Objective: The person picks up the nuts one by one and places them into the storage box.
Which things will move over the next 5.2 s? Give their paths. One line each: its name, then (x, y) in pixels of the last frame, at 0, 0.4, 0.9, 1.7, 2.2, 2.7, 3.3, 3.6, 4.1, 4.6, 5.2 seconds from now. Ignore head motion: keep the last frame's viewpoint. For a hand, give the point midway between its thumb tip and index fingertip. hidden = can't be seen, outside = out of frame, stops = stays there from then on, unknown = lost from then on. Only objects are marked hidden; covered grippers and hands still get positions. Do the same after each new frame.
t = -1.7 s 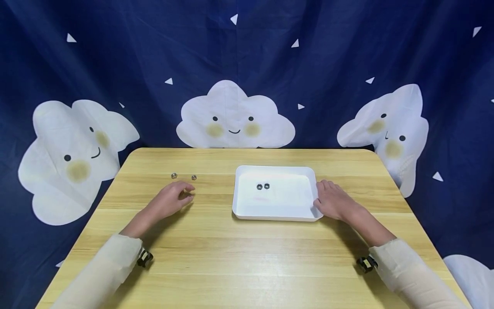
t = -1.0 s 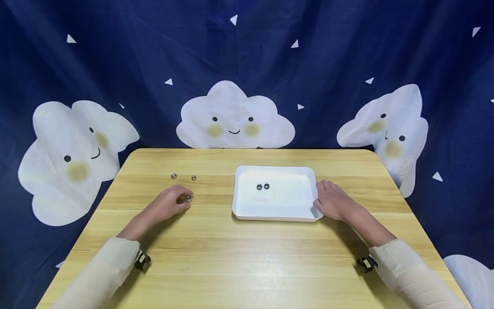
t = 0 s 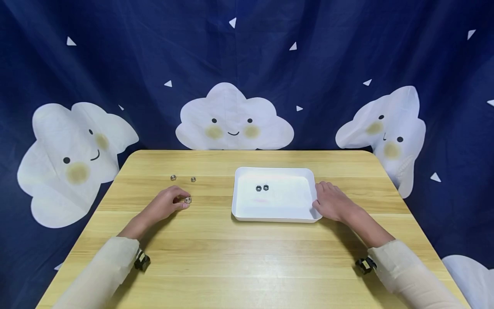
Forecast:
large silver hex nut: (188, 200) (188, 200) (187, 199) (188, 195) (191, 190) (197, 185) (207, 181) (211, 178) (218, 176) (226, 173) (240, 174)
left hand: (187, 201) (187, 202) (186, 200) (187, 198) (190, 194) (195, 188) (207, 183) (210, 181) (215, 178) (225, 174) (238, 176)

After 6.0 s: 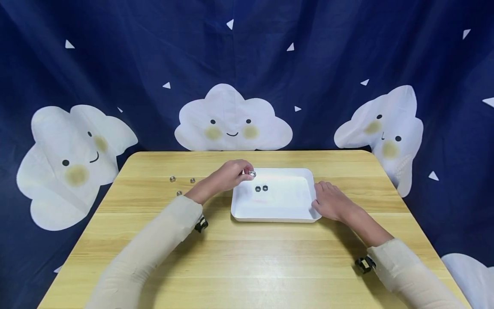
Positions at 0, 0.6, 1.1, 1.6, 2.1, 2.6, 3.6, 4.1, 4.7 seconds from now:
large silver hex nut: (252, 173) (262, 175) (269, 179) (275, 184) (274, 194) (274, 197) stops
left hand: (252, 175) (262, 177) (268, 181) (274, 187) (273, 196) (272, 199) (272, 201) (273, 197) (267, 194)

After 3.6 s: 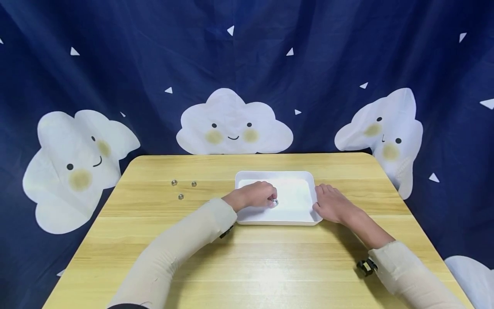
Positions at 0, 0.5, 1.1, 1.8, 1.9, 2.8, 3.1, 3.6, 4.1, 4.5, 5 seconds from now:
left hand: (273, 203) (274, 199) (268, 196) (260, 194) (259, 194) (247, 193) (243, 192) (235, 191) (231, 190) (226, 189) (222, 188)

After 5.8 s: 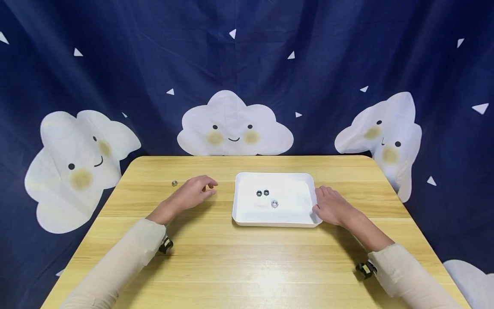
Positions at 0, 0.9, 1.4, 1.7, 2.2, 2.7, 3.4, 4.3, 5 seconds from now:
left hand: (215, 188) (205, 187) (200, 185) (196, 186) (191, 188) (188, 193) (181, 197) stops

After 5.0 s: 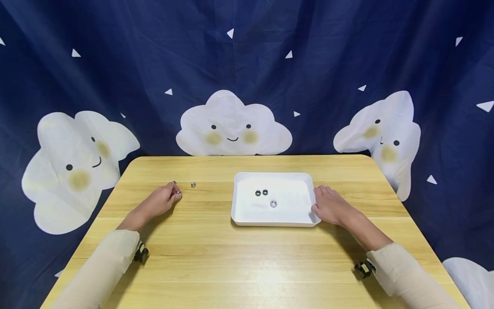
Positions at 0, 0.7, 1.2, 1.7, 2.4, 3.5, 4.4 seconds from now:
small silver hex nut: (179, 193) (182, 191) (187, 189) (191, 188) (204, 186) (222, 184) (243, 187)
left hand: (177, 196) (180, 193) (185, 190) (190, 187) (203, 186) (222, 187) (242, 191)

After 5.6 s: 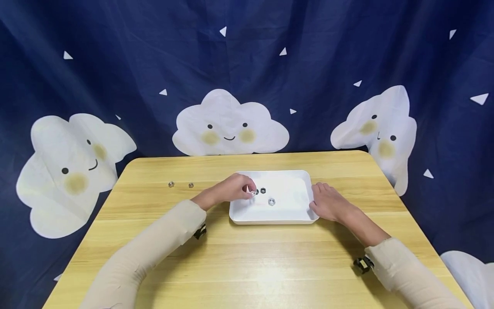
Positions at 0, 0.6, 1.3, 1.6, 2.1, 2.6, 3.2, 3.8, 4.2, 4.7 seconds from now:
small silver hex nut: (253, 193) (254, 202) stops
left hand: (253, 195) (253, 204) (253, 207) (253, 208) (254, 206) (253, 202) (248, 194) (238, 184) (229, 182) (219, 181)

